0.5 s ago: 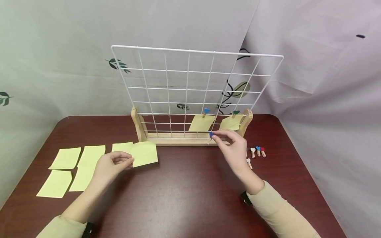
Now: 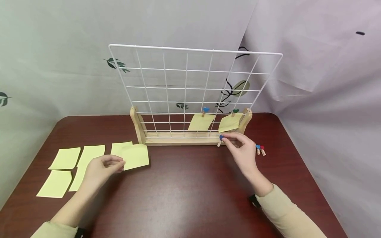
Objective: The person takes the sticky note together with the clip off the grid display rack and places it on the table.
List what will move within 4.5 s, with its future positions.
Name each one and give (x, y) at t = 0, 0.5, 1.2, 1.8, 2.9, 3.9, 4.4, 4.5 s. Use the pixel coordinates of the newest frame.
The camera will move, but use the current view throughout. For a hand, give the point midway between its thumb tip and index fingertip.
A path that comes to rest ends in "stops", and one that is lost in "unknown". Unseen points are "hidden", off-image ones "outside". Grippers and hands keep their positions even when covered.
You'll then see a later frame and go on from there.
yellow sticky note: (135, 157) (130, 162) (123, 168) (121, 171) (117, 174) stops
dark blue heart clip: (220, 140) (230, 143) (240, 146) (248, 150) (256, 158) (256, 164) stops
left hand: (119, 163) (113, 169) (106, 174) (102, 177) (97, 180) stops
right hand: (221, 138) (231, 140) (242, 144) (250, 148) (258, 155) (257, 162) stops

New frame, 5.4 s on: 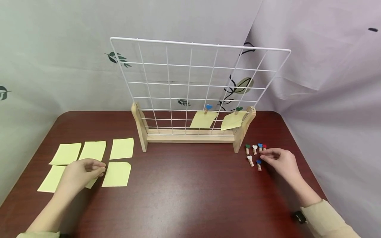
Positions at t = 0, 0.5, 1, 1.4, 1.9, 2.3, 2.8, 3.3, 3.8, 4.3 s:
left hand: (99, 169) (108, 163) (123, 159) (133, 156) (145, 152) (154, 148) (163, 144) (172, 140) (178, 136) (182, 131)
right hand: (261, 156) (257, 151) (252, 148) (246, 146) (241, 140) (238, 137) (232, 133) (227, 129) (224, 124) (219, 117)

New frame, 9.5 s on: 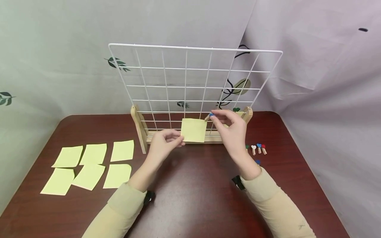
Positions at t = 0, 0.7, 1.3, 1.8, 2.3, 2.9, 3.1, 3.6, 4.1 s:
yellow sticky note: (193, 130) (182, 136) (169, 142) (162, 146) (156, 151) (149, 160) (149, 163) (147, 168) (146, 170)
light blue heart clip: (209, 117) (215, 122) (226, 126) (234, 129) (244, 133) (253, 140) (256, 143) (262, 149) (266, 153)
left hand: (179, 138) (168, 144) (155, 150) (148, 155) (141, 161) (135, 169) (133, 172) (132, 176) (129, 179)
right hand: (210, 114) (216, 119) (226, 125) (235, 127) (246, 132) (255, 139) (258, 141) (264, 147) (268, 152)

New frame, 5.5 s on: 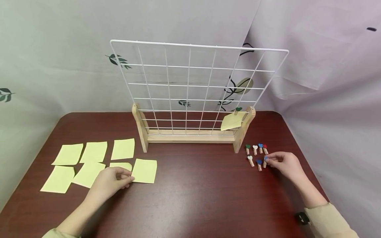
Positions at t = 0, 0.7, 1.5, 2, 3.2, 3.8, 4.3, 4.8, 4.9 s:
left hand: (128, 179) (129, 178) (134, 174) (138, 168) (167, 153) (185, 146) (199, 142) (208, 135) (210, 134)
right hand: (265, 161) (264, 160) (268, 151) (266, 143) (262, 128) (258, 121) (252, 113) (245, 110) (243, 109)

